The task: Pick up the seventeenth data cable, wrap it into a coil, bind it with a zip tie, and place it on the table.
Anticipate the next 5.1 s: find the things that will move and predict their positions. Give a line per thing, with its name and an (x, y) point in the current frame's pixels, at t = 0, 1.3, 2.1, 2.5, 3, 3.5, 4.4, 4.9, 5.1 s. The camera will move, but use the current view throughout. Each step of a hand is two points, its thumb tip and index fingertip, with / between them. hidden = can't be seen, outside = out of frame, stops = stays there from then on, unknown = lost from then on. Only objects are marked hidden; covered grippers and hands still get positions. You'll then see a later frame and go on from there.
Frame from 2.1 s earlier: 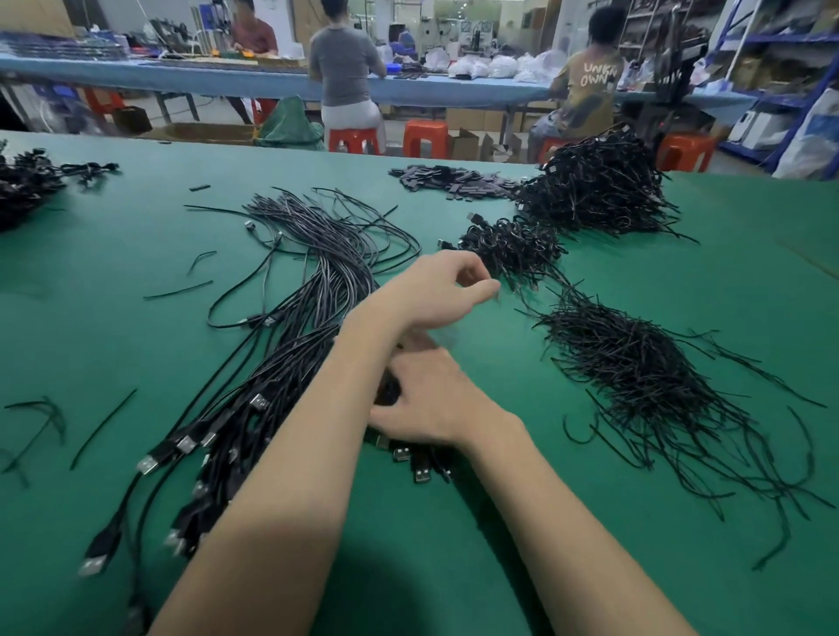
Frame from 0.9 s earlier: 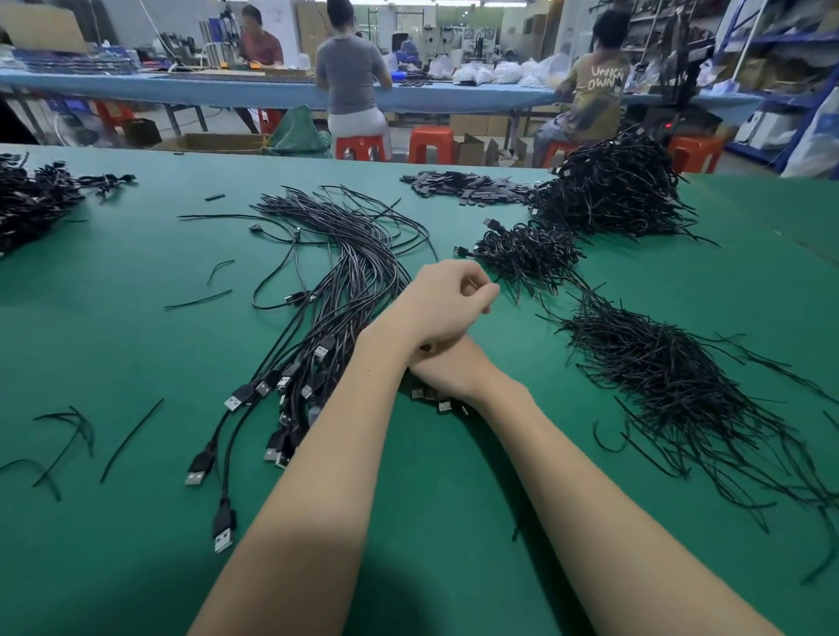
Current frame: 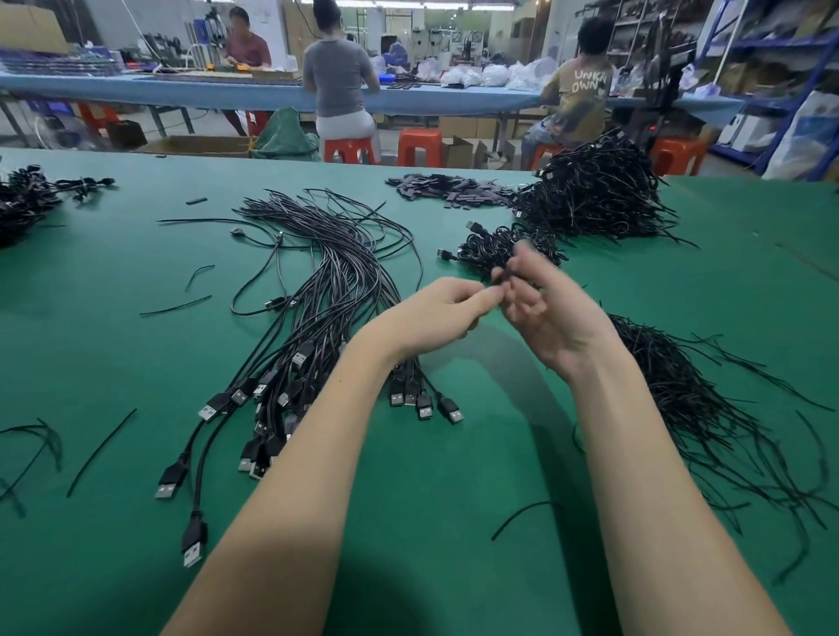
black USB data cable: (505, 279) (477, 271) (460, 281) (487, 259) (470, 293) (459, 278) (470, 272) (452, 275) (455, 280)
left hand: (501, 281)/(482, 323) (491, 256)/(495, 284) (472, 237)/(518, 255) (475, 245)/(506, 264) (488, 259)/(533, 291) (471, 249)/(488, 274) (459, 258)/(490, 281) (443, 238)/(472, 253) (451, 242)/(475, 257)
right hand: (516, 246)/(501, 264) (506, 300)/(527, 303) (493, 300)/(506, 307) (498, 268)/(486, 270) (486, 326)/(492, 306) (466, 318)/(451, 337) (493, 295)/(492, 278) (472, 328)/(470, 328) (470, 345)/(468, 349)

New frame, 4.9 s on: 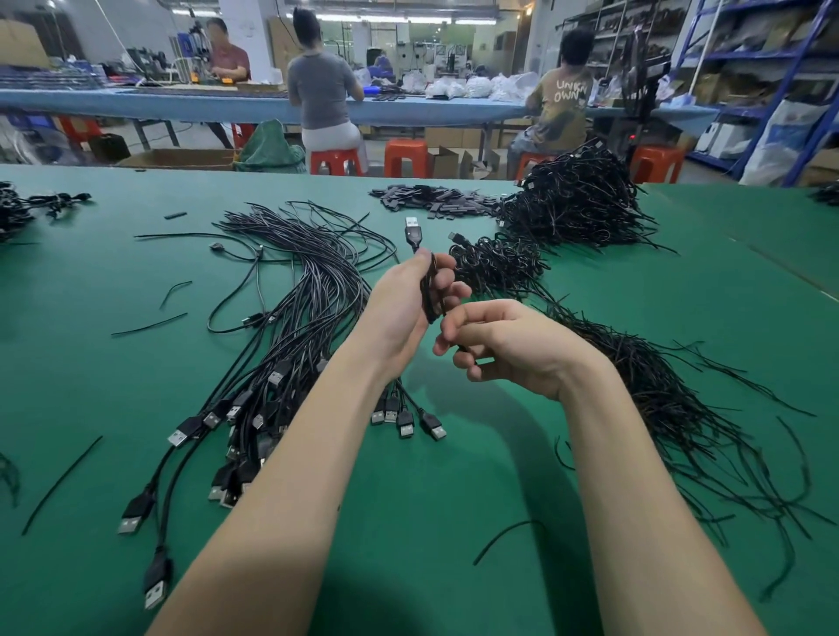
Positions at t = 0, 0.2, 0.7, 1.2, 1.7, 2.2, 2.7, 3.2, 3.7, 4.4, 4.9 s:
black USB data cable: (430, 288) (433, 294) (448, 308) (459, 285) (478, 292) (462, 336) (457, 341) (459, 339) (473, 340) (469, 338) (466, 337)
black twist tie: hidden hidden hidden hidden hidden hidden (529, 358) (457, 333) (500, 358) stops
black twist tie: hidden hidden hidden hidden hidden hidden hidden hidden hidden (544, 311) (461, 333)
left hand: (421, 251)/(450, 266) (429, 256)/(452, 270) (444, 264)/(459, 289) (457, 287)/(455, 291) (461, 314)/(468, 319) (448, 333)/(451, 337) (446, 340)/(443, 341) (455, 341)/(453, 339) (464, 341)/(462, 342) (458, 339)/(458, 342) (456, 338)/(455, 341)
right hand: (452, 342)/(448, 343) (450, 360)/(447, 365) (468, 298)/(468, 296) (465, 296)/(468, 288) (466, 297)/(466, 282) (523, 331)/(540, 348) (541, 364)/(539, 367) (474, 339)/(463, 333) (505, 303)/(500, 304) (548, 312)/(547, 322) (475, 342)/(473, 343)

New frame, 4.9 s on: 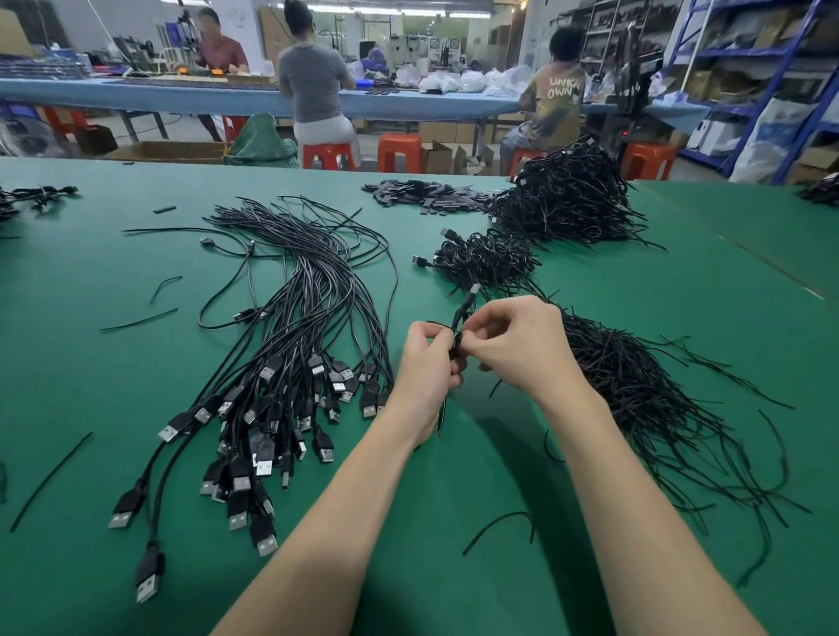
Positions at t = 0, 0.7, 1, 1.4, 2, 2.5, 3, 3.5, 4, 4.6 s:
black USB data cable: (458, 333) (476, 345) (501, 369) (476, 335) (458, 321) (461, 327) (496, 290) (452, 315) (451, 325) (440, 337)
black twist tie: (452, 329) (491, 345) (490, 351) (472, 319) (470, 310) (468, 310) (501, 302) (463, 298) (462, 304) (452, 322)
left hand: (448, 334)/(447, 337) (474, 334)/(482, 344) (489, 365)/(481, 370) (476, 327)/(471, 322) (469, 320)/(472, 307) (466, 308)/(471, 313) (491, 311)/(481, 287) (458, 302)/(455, 294) (459, 307)/(460, 313) (454, 322)/(452, 324)
right hand: (466, 338)/(465, 339) (492, 346)/(495, 328) (494, 351)/(521, 330) (480, 320)/(506, 313) (472, 307)/(476, 308) (472, 309)/(479, 308) (496, 304)/(498, 312) (468, 311)/(471, 287) (467, 307)/(468, 299) (456, 324)/(458, 325)

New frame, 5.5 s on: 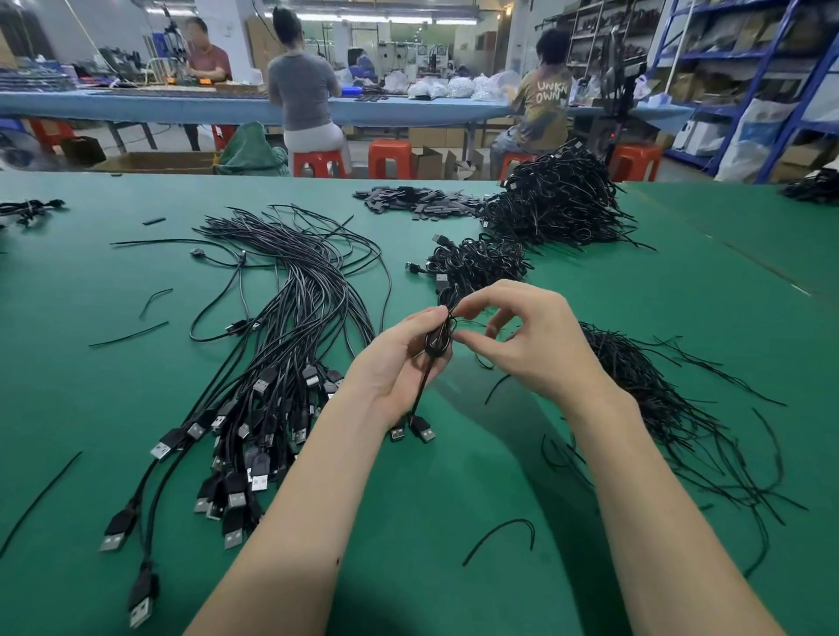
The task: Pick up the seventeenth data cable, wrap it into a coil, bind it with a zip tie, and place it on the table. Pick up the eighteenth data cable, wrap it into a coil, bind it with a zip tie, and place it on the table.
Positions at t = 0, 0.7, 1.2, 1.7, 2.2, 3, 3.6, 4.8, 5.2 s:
black USB data cable: (439, 332) (449, 327) (443, 335) (435, 343) (459, 307) (442, 293) (454, 274) hidden hidden
black USB data cable: hidden hidden hidden hidden hidden hidden hidden (492, 320) (432, 319)
left hand: (446, 314)/(448, 316) (459, 319)/(457, 311) (450, 322)/(449, 316) (443, 324)/(447, 328) (459, 319)/(452, 305) (438, 282)/(428, 280) (449, 278)/(447, 279) (496, 322)/(487, 368) (400, 252)/(424, 284)
right hand: (454, 334)/(456, 315) (459, 322)/(465, 333) (456, 329)/(457, 339) (447, 333)/(455, 335) (460, 319)/(464, 328) (457, 356)/(457, 363) (458, 355)/(458, 363) (491, 289)/(488, 320) (475, 292)/(443, 372)

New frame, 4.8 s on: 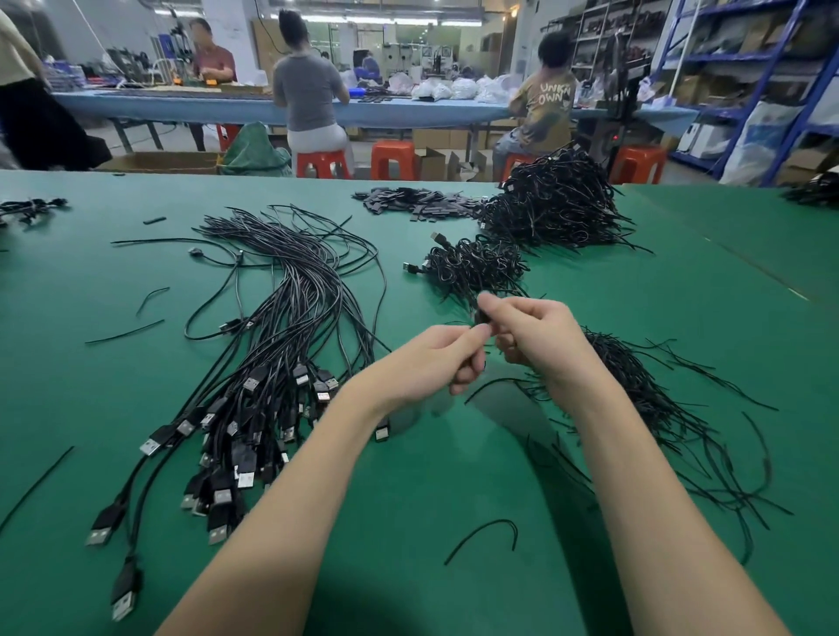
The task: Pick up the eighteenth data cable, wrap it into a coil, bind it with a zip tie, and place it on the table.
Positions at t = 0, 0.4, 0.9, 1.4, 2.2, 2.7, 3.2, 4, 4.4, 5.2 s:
black USB data cable: (481, 321) (421, 320) (433, 370) (484, 308) (464, 349) (409, 317) (448, 311) (446, 328) (458, 299) (478, 311)
left hand: (485, 323)/(475, 369) (390, 253)/(412, 285) (375, 256)/(365, 270) (450, 292)/(478, 320) (455, 333)/(466, 374) (410, 270)/(461, 273) (435, 306)/(456, 331) (438, 281)/(440, 306) (451, 298)/(461, 309) (464, 309)/(462, 320)
right hand: (480, 290)/(477, 321) (464, 294)/(431, 372) (458, 406)/(465, 428) (483, 287)/(478, 288) (477, 323)/(475, 329) (436, 397)/(440, 390) (472, 316)/(458, 314) (454, 319)/(453, 312) (463, 300)/(466, 299) (498, 279)/(494, 291)

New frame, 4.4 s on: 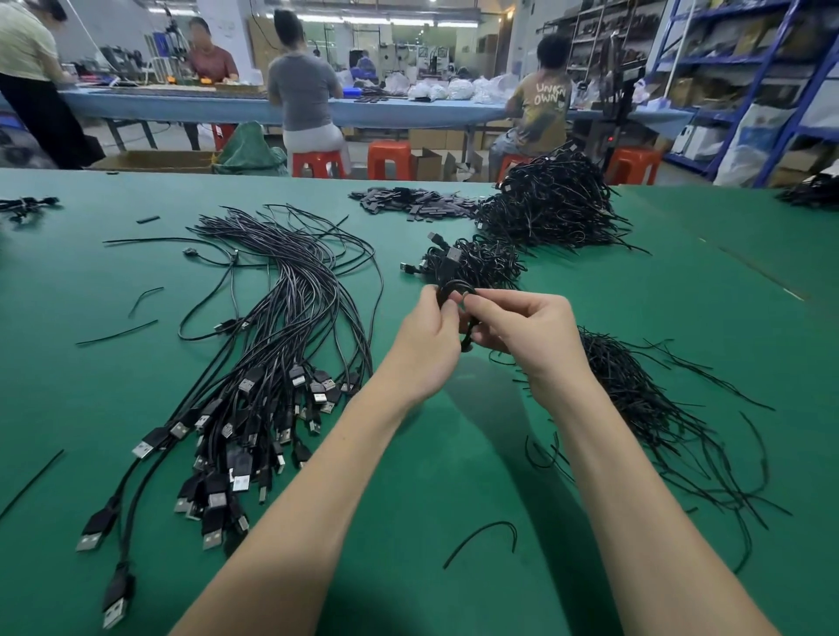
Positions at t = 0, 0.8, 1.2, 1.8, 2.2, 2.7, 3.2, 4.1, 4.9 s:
black USB data cable: (456, 299) (477, 311) (445, 322) (453, 319) (462, 319) (443, 328) (446, 329) (480, 351) (475, 337)
black twist tie: (479, 358) (479, 358) (488, 358) (457, 315) (454, 326) (452, 330) (463, 332) (480, 343) (485, 326)
left hand: (450, 298)/(460, 308) (463, 309)/(460, 320) (435, 318)/(432, 324) (438, 315)/(435, 324) (446, 315)/(443, 326) (437, 315)/(434, 320) (441, 314)/(434, 324) (475, 347)/(466, 348) (484, 337)/(471, 332)
right hand: (462, 299)/(464, 298) (496, 279)/(493, 291) (487, 355)/(490, 361) (470, 307)/(470, 310) (461, 324)/(461, 330) (458, 333)/(464, 328) (467, 339)/(469, 342) (484, 343)/(512, 327) (483, 333)/(487, 337)

